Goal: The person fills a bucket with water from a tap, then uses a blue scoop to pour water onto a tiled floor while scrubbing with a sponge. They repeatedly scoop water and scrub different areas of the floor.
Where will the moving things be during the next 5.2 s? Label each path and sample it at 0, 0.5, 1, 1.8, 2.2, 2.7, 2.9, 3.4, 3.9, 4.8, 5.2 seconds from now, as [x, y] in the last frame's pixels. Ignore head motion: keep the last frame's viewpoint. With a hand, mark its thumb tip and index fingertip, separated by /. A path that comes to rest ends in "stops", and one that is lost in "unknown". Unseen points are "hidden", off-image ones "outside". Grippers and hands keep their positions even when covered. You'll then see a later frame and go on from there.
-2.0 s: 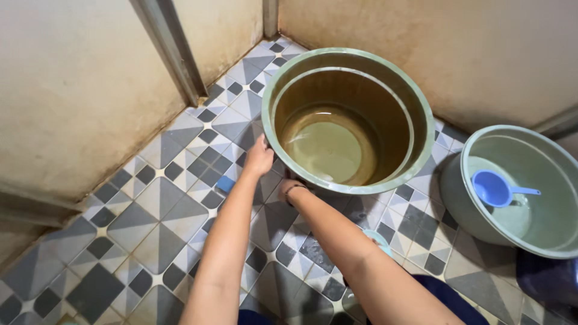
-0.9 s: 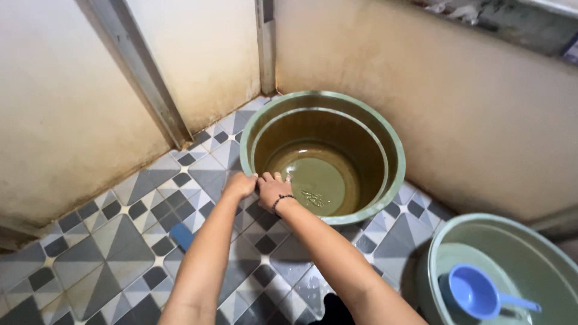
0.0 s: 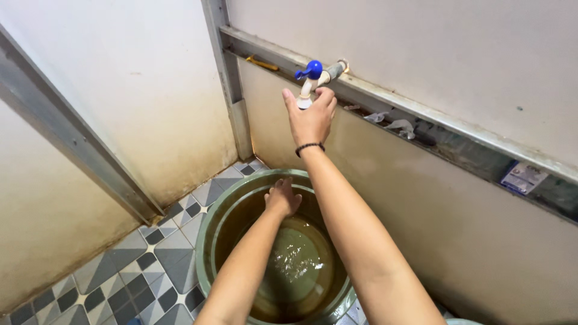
large stained green bucket: [282, 248] [290, 244] [292, 254] [299, 264] [299, 248] [289, 250] [288, 247] [276, 248] [305, 241] [281, 241] [272, 235]
blue tap handle: [312, 70] [322, 77] [329, 72] hidden hidden hidden hidden hidden hidden hidden hidden
small blue scrubbing sponge: [135, 321] [135, 321] [135, 321] [135, 321] [135, 321] outside outside [144, 307] outside stops
left hand: [299, 197]/[288, 178] [307, 177]/[297, 159] [300, 177]/[288, 158] [229, 236]/[216, 222] [144, 292]/[130, 283] outside outside outside/[163, 301] [200, 255]/[193, 250] [205, 258]/[200, 243] [210, 263]/[196, 253]
right hand: [286, 93]/[318, 92] [321, 82]/[329, 83] [342, 119]/[340, 127] [305, 165]/[302, 166] [203, 231]/[219, 214] [204, 270]/[219, 235] [207, 269]/[222, 235] [193, 266]/[214, 239] [258, 256]/[273, 239] [319, 253]/[331, 244] [315, 251]/[327, 238]

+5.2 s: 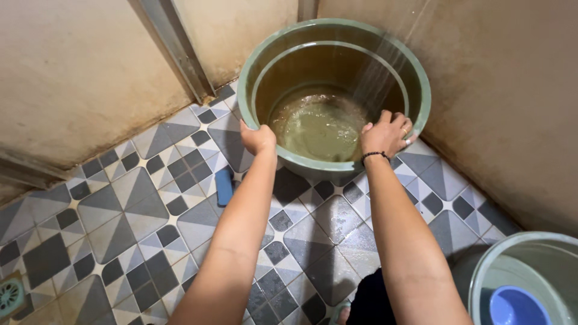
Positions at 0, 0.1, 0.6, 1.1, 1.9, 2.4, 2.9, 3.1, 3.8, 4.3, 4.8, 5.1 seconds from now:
large stained green bucket: [332, 99] [330, 98] [330, 100] [355, 110] stops
small blue scrubbing sponge: [224, 186] [224, 186] [224, 186] [224, 186] [224, 186] [224, 186] [224, 186] [224, 186] [224, 186] [224, 186] [235, 191] [218, 207]
blue plastic water scoop: [518, 308] [518, 308] [518, 308] [518, 308] [507, 303] [560, 258] [440, 127] [377, 125] [329, 145] [307, 99] [226, 114] [180, 175]
left hand: [261, 129]/[245, 119] [262, 129]/[241, 122] [269, 135]/[246, 132] [407, 184]/[398, 178] [469, 240]/[476, 212] [468, 239]/[480, 216] [355, 158]/[346, 141] [327, 168]/[316, 149] [313, 163]/[313, 136] [297, 139]/[292, 122] [244, 204]/[240, 190] [226, 214]/[224, 203]
right hand: [369, 126]/[384, 114] [370, 127]/[387, 112] [378, 133]/[400, 117] [443, 179]/[478, 174] [509, 305]/[535, 305] [567, 260]/[574, 263] [425, 155]/[436, 150] [368, 148]/[379, 140] [313, 159]/[310, 160] [324, 115]/[312, 117] [282, 128]/[263, 129] [226, 180]/[220, 184]

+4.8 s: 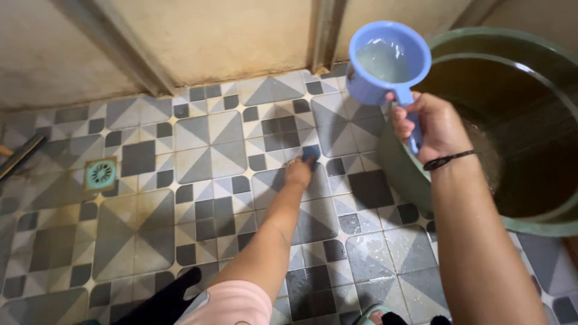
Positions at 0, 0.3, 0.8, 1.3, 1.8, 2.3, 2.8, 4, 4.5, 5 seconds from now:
small blue scrubbing sponge: [310, 155] [288, 162] [233, 158] [180, 155] [182, 157] [142, 152] [154, 154] [146, 165] [178, 141] [253, 131]
blue plastic water scoop: [387, 63] [306, 106] [230, 145] [186, 137] [165, 144] [171, 138] [154, 138] [114, 138] [187, 131] [265, 103]
left hand: [312, 170]/[314, 157] [292, 170]/[294, 161] [231, 174]/[226, 159] [177, 166]/[172, 158] [189, 170]/[180, 153] [164, 161]/[151, 146] [157, 163]/[147, 153] [148, 171]/[141, 158] [192, 154]/[190, 140] [259, 148]/[262, 133]
right hand: [410, 105]/[391, 99] [329, 132]/[321, 134] [251, 167]/[256, 165] [206, 162]/[205, 162] [195, 167]/[194, 167] [196, 165]/[195, 163] [180, 165]/[184, 162] [145, 166]/[152, 159] [209, 162]/[220, 155] [283, 141]/[289, 131]

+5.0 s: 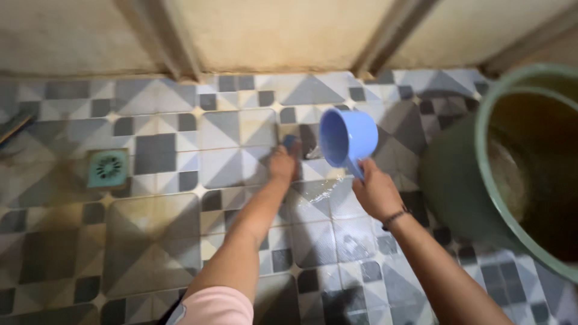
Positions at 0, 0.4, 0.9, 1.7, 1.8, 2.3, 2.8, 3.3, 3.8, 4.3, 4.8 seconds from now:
small blue scrubbing sponge: [289, 144] [332, 165] [388, 193] [349, 177] [336, 178] [283, 166] [257, 130] [296, 84] [252, 66] [189, 75] [221, 82]
blue plastic water scoop: [348, 138] [398, 169] [515, 109] [465, 163] [474, 157] [543, 103] [388, 132] [383, 111] [377, 96] [317, 92] [261, 73]
left hand: [293, 162]/[296, 145] [349, 178]/[348, 166] [379, 203]/[381, 189] [350, 199]/[353, 176] [337, 194]/[338, 171] [300, 181]/[296, 161] [276, 143]/[265, 122] [307, 99]/[306, 81] [270, 81]/[263, 64] [209, 87]/[200, 69] [220, 91]/[210, 76]
right hand: [356, 180]/[360, 167] [409, 214]/[406, 202] [513, 183]/[513, 173] [477, 186]/[473, 190] [490, 175]/[481, 178] outside/[563, 163] [398, 154]/[387, 155] [388, 135]/[380, 131] [381, 121]/[373, 119] [324, 118]/[317, 116] [261, 117]/[265, 113]

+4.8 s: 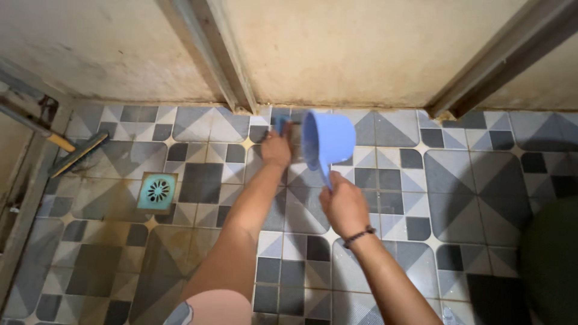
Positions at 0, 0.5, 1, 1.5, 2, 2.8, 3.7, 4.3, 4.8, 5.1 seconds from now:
small blue scrubbing sponge: [280, 125] [260, 128] [306, 136] [378, 217] outside [440, 249] [515, 315] hidden hidden hidden
blue plastic water scoop: [329, 139] [316, 127] [369, 116] outside outside [575, 233] outside outside outside outside
left hand: [279, 135]/[271, 120] [262, 140]/[254, 119] [309, 156]/[311, 134] [379, 237]/[388, 217] outside [434, 273]/[449, 250] outside outside [417, 307]/[414, 288] [374, 287]/[367, 276]
right hand: [326, 187]/[329, 181] [321, 182]/[321, 172] [357, 179]/[360, 174] [547, 282]/[551, 267] outside outside outside outside outside outside

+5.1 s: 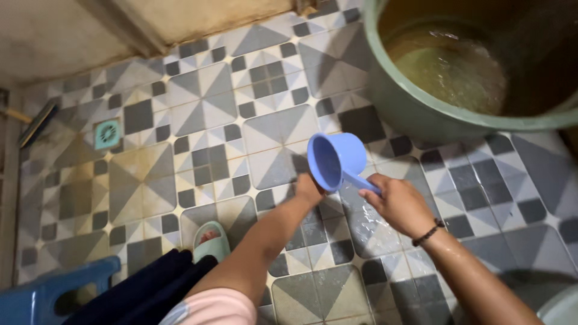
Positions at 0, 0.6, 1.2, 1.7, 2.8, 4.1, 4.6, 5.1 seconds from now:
small blue scrubbing sponge: hidden hidden [288, 152] [332, 150] [282, 179] [179, 170] [133, 157] [118, 136]
blue plastic water scoop: [336, 160] [241, 164] [373, 4] [478, 103] [383, 30] [113, 147] [114, 130] [125, 125]
left hand: [310, 183]/[306, 177] [258, 188]/[256, 184] [297, 167]/[297, 148] [337, 168]/[341, 146] [282, 199]/[288, 174] [180, 169]/[168, 173] [142, 165]/[135, 149] [136, 146]/[133, 128]
right hand: [362, 193]/[370, 193] [275, 201]/[282, 195] [369, 86]/[380, 87] [482, 120]/[486, 116] [400, 75]/[389, 77] [132, 168]/[146, 168] [126, 151]/[143, 154] [136, 144]/[152, 146]

